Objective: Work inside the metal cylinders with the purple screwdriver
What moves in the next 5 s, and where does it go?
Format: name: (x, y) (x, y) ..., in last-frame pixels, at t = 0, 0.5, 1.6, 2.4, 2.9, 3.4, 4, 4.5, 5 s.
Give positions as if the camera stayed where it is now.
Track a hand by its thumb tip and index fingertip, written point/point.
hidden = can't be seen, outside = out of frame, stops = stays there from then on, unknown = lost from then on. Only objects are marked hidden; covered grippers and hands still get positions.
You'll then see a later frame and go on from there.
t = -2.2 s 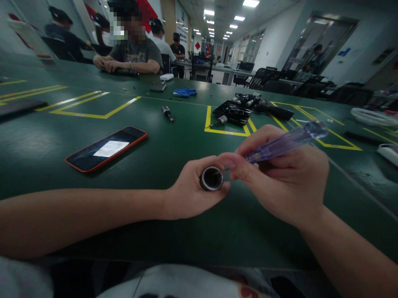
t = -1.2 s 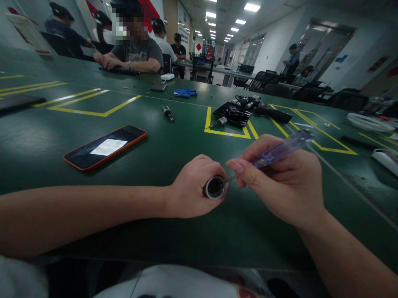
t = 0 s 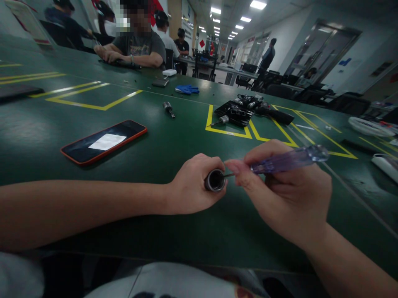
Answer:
purple screwdriver: (277, 164) (274, 159) (287, 162) (278, 164) (286, 171) (281, 182) (278, 164) (272, 160) (285, 165)
metal cylinder: (215, 180) (215, 179) (214, 178) (216, 178) (215, 178) (215, 176) (216, 186) (217, 191) (216, 185)
left hand: (224, 184)/(221, 181) (225, 184)/(220, 181) (223, 182)/(220, 177) (225, 183)/(222, 179) (224, 183)/(220, 180) (224, 182)/(221, 179) (224, 187)/(221, 185) (225, 191)/(225, 189) (228, 187)/(225, 183)
right hand: (232, 168)/(243, 177) (230, 163)/(243, 174) (237, 165)/(248, 173) (234, 171)/(244, 174) (236, 175)/(247, 179) (234, 185)/(244, 187) (234, 173)/(245, 179) (234, 174)/(247, 176) (238, 172)/(249, 179)

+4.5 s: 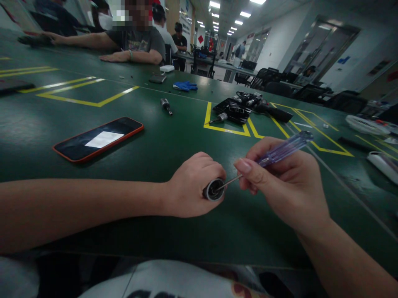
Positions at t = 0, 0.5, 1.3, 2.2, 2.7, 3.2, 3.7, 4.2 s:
purple screwdriver: (271, 157) (283, 163) (292, 186) (292, 163) (287, 170) (285, 178) (285, 180) (312, 221)
metal cylinder: (215, 190) (213, 184) (211, 182) (212, 185) (213, 185) stops
right hand: (232, 172)/(245, 173) (236, 170)/(247, 177) (232, 189)/(246, 193) (236, 172)/(248, 181) (240, 175)/(251, 183) (237, 182)/(246, 188) (233, 183)/(246, 191) (248, 208)/(259, 215)

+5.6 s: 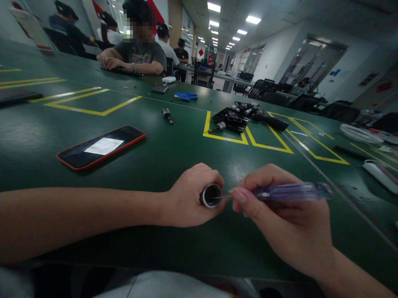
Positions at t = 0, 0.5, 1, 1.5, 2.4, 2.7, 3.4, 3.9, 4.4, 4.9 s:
purple screwdriver: (279, 193) (240, 150) (253, 159) (259, 169) (286, 200) (278, 189) (258, 172) (260, 186) (282, 199) (273, 194)
metal cylinder: (211, 195) (202, 178) (205, 182) (206, 183) stops
left hand: (226, 201)/(218, 196) (231, 189)/(222, 181) (227, 191)/(219, 181) (225, 193)/(216, 186) (225, 194)/(215, 188) (226, 195)/(217, 188) (225, 192)/(217, 189) (226, 193)/(216, 189) (225, 196)/(216, 188) (228, 197)/(216, 188)
right hand: (233, 195)/(242, 204) (207, 166)/(217, 173) (222, 172)/(220, 177) (223, 180)/(220, 183) (240, 202)/(235, 200) (236, 196)/(233, 191) (218, 182)/(219, 188) (223, 192)/(223, 196) (235, 203)/(235, 202) (232, 200)/(227, 194)

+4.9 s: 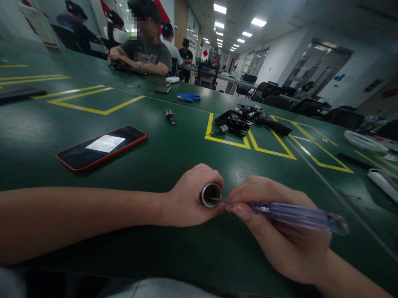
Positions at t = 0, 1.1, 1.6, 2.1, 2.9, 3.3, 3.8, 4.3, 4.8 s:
purple screwdriver: (283, 212) (342, 121) (267, 158) (243, 162) (244, 171) (259, 164) (271, 168) (260, 175) (260, 177)
metal cylinder: (211, 195) (218, 162) (210, 131) (192, 84) (199, 105) (208, 112) stops
metal cylinder: (223, 129) (223, 129) (223, 129) (223, 129) (223, 129) (224, 127) (223, 148) (221, 158) (223, 162)
left hand: (231, 208)/(219, 197) (229, 174)/(219, 170) (213, 146)/(206, 143) (201, 107)/(195, 104) (220, 114)/(212, 112) (231, 132)/(227, 126) (231, 153)/(231, 142) (235, 161)/(230, 158) (235, 166)/(232, 163)
right hand: (237, 215)/(232, 209) (314, 119)/(314, 115) (254, 159)/(252, 154) (234, 164)/(230, 157) (236, 170)/(228, 162) (249, 162)/(245, 159) (263, 167)/(252, 163) (252, 175)/(245, 176) (250, 175)/(243, 177)

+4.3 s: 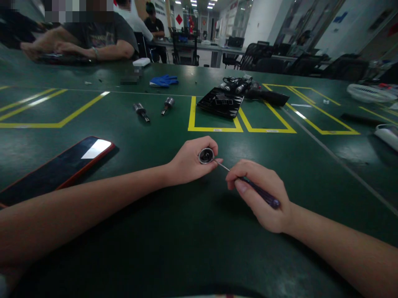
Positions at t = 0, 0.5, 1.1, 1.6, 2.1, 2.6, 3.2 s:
purple screwdriver: (250, 185) (251, 187) (247, 189) (249, 183) (273, 193) (281, 209) (297, 223)
metal cylinder: (206, 156) (209, 160) (209, 160) (209, 160) (215, 170) (218, 175) (219, 178)
left hand: (219, 161)/(213, 159) (221, 167)/(216, 164) (222, 166)/(216, 163) (223, 166)/(216, 164) (234, 182)/(226, 174) (241, 189)/(228, 177) (240, 187)/(228, 181)
right hand: (240, 185)/(229, 189) (237, 184)/(227, 190) (234, 185)/(225, 190) (237, 182)/(223, 186) (241, 193)/(240, 185) (241, 201)/(235, 202) (238, 199)/(239, 212)

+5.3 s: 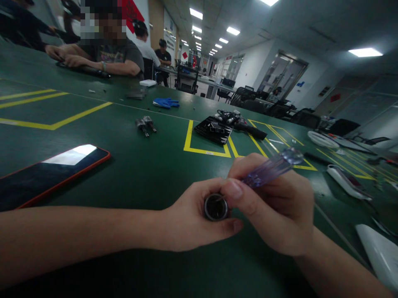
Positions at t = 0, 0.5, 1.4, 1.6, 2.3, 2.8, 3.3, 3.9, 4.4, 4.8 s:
purple screwdriver: (264, 173) (266, 173) (248, 162) (250, 160) (256, 172) (265, 172) (280, 190) (302, 215) (297, 219) (301, 216)
right hand: (227, 192)/(234, 202) (225, 191)/(240, 207) (214, 187)/(230, 193) (218, 181)/(230, 188) (224, 189)/(240, 198) (228, 188)/(242, 199) unknown

